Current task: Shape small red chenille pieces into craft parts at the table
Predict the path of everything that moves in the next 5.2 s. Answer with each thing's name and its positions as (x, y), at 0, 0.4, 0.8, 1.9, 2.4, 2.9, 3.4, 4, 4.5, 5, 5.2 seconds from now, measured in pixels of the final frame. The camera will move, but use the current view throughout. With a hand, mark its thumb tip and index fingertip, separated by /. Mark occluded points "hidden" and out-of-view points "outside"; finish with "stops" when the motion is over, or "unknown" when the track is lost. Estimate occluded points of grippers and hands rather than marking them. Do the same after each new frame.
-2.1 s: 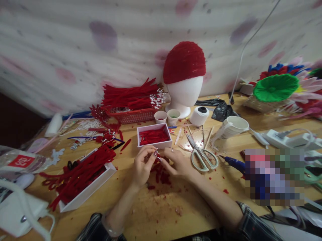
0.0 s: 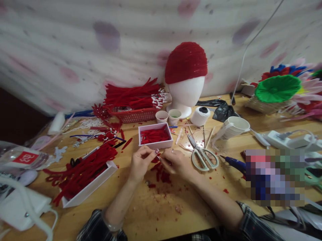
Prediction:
small red chenille piece: hidden hidden (143, 140) (163, 162) (157, 158) (153, 160) (153, 158) (154, 157) hidden hidden hidden
small red chenille piece: hidden hidden hidden hidden hidden hidden hidden hidden hidden (159, 148) (156, 154)
left hand: (157, 151)/(157, 156) (158, 151)/(159, 155) (143, 142)/(145, 141) (167, 171)/(163, 147) (159, 161)/(158, 153) (154, 155)/(154, 158) (153, 154)/(154, 158) (153, 153)/(153, 158) (154, 133)/(156, 132) (160, 146)/(160, 141) (157, 151)/(157, 146)
right hand: (161, 157)/(165, 165) (159, 157)/(160, 161) (157, 160)/(166, 165) (161, 155)/(164, 161) (161, 157)/(163, 161) (156, 162)/(152, 162) (157, 160)/(155, 164) (158, 162)/(158, 167) (158, 161)/(164, 169) (161, 151)/(163, 159) (159, 156)/(161, 162)

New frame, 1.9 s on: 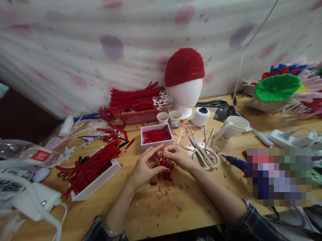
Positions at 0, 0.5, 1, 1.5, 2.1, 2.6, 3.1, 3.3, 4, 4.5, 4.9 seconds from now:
small red chenille piece: (163, 159) (158, 156) (154, 157) (154, 157) (155, 156) hidden hidden hidden hidden hidden hidden
small red chenille piece: hidden hidden hidden hidden hidden hidden (160, 146) (157, 152) (154, 156) stops
left hand: (167, 168)/(164, 146) (160, 159)/(159, 151) (154, 153)/(155, 156) (154, 152)/(155, 156) (153, 152)/(154, 156) (155, 133)/(157, 133) (161, 144)/(160, 140) (157, 149)/(158, 145) (152, 155)/(152, 156) (154, 155)/(155, 156) (152, 153)/(153, 158)
right hand: (161, 153)/(164, 159) (161, 154)/(163, 159) (156, 159)/(153, 159) (158, 159)/(157, 163) (159, 160)/(159, 165) (159, 159)/(165, 167) (161, 149)/(163, 157) (159, 154)/(161, 160) (157, 157)/(158, 161) (155, 159)/(158, 163) (155, 159)/(155, 164)

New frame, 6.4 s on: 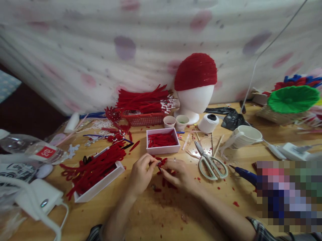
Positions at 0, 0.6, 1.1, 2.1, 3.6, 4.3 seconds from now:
small red chenille piece: hidden hidden (175, 137) (164, 161) hidden hidden
left hand: (156, 161)/(156, 166) (171, 142)/(174, 143) (173, 136)/(173, 139) (164, 159)/(164, 160) (153, 140)/(150, 143) (160, 151)/(160, 159)
right hand: (161, 169)/(162, 175) (172, 157)/(180, 171) (180, 149)/(179, 156) (167, 161)/(168, 167) (172, 151)/(168, 145) (169, 154)/(167, 157)

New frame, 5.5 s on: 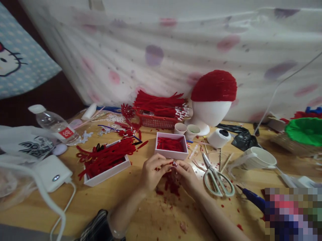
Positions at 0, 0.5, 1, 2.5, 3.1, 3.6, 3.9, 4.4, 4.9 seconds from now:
small orange lighter: (189, 146) (189, 146) (189, 146) hidden (180, 157) (172, 169) (171, 166) (171, 171) hidden
left hand: (172, 165)/(174, 161) (173, 167)/(175, 164) (169, 162)/(172, 160) (166, 168)/(170, 168) (173, 156)/(178, 146) (167, 155)/(177, 146) (162, 152)/(175, 143) (171, 162)/(170, 143) (175, 166)/(178, 147)
right hand: (175, 165)/(175, 172) (175, 163)/(175, 172) (173, 165)/(169, 165) (196, 149)/(197, 150) (183, 173)/(182, 170) (176, 174)/(175, 172) (174, 174)/(173, 172) (168, 177)/(163, 172) (161, 188)/(150, 180)

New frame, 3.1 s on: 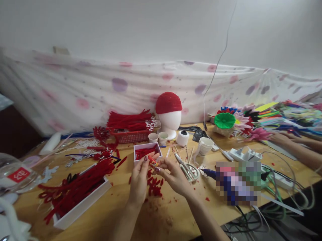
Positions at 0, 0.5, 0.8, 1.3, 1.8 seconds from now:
small orange lighter: (154, 159) (149, 170) (147, 168) (147, 172) hidden
left hand: (146, 157)/(151, 150) (141, 157)/(149, 150) (137, 157)/(148, 148) (146, 163)/(144, 149) (149, 164)/(150, 150)
right hand: (156, 168)/(156, 168) (152, 171)/(152, 171) (149, 172)/(150, 172) (145, 176)/(142, 175) (144, 191)/(132, 188)

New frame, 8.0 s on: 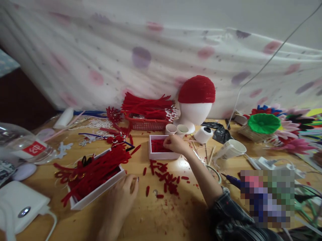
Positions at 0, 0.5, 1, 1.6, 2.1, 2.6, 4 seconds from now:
small red chenille piece: hidden (168, 140) (167, 169) (168, 180) (163, 188) (165, 188) (165, 183)
small orange lighter: hidden hidden (152, 182) (152, 185) (147, 186) (149, 186) (150, 187)
left hand: (135, 180)/(136, 181) (135, 180)/(138, 180) (167, 185)/(165, 161) (170, 185)/(167, 176) (163, 181)/(160, 186) (163, 179)/(160, 187) (162, 178)/(162, 189)
right hand: (166, 145)/(164, 147) (171, 142)/(166, 134) (167, 173)/(166, 165) (172, 180)/(169, 175) (164, 192)/(161, 192) (167, 190)/(166, 196) (170, 187)/(169, 195)

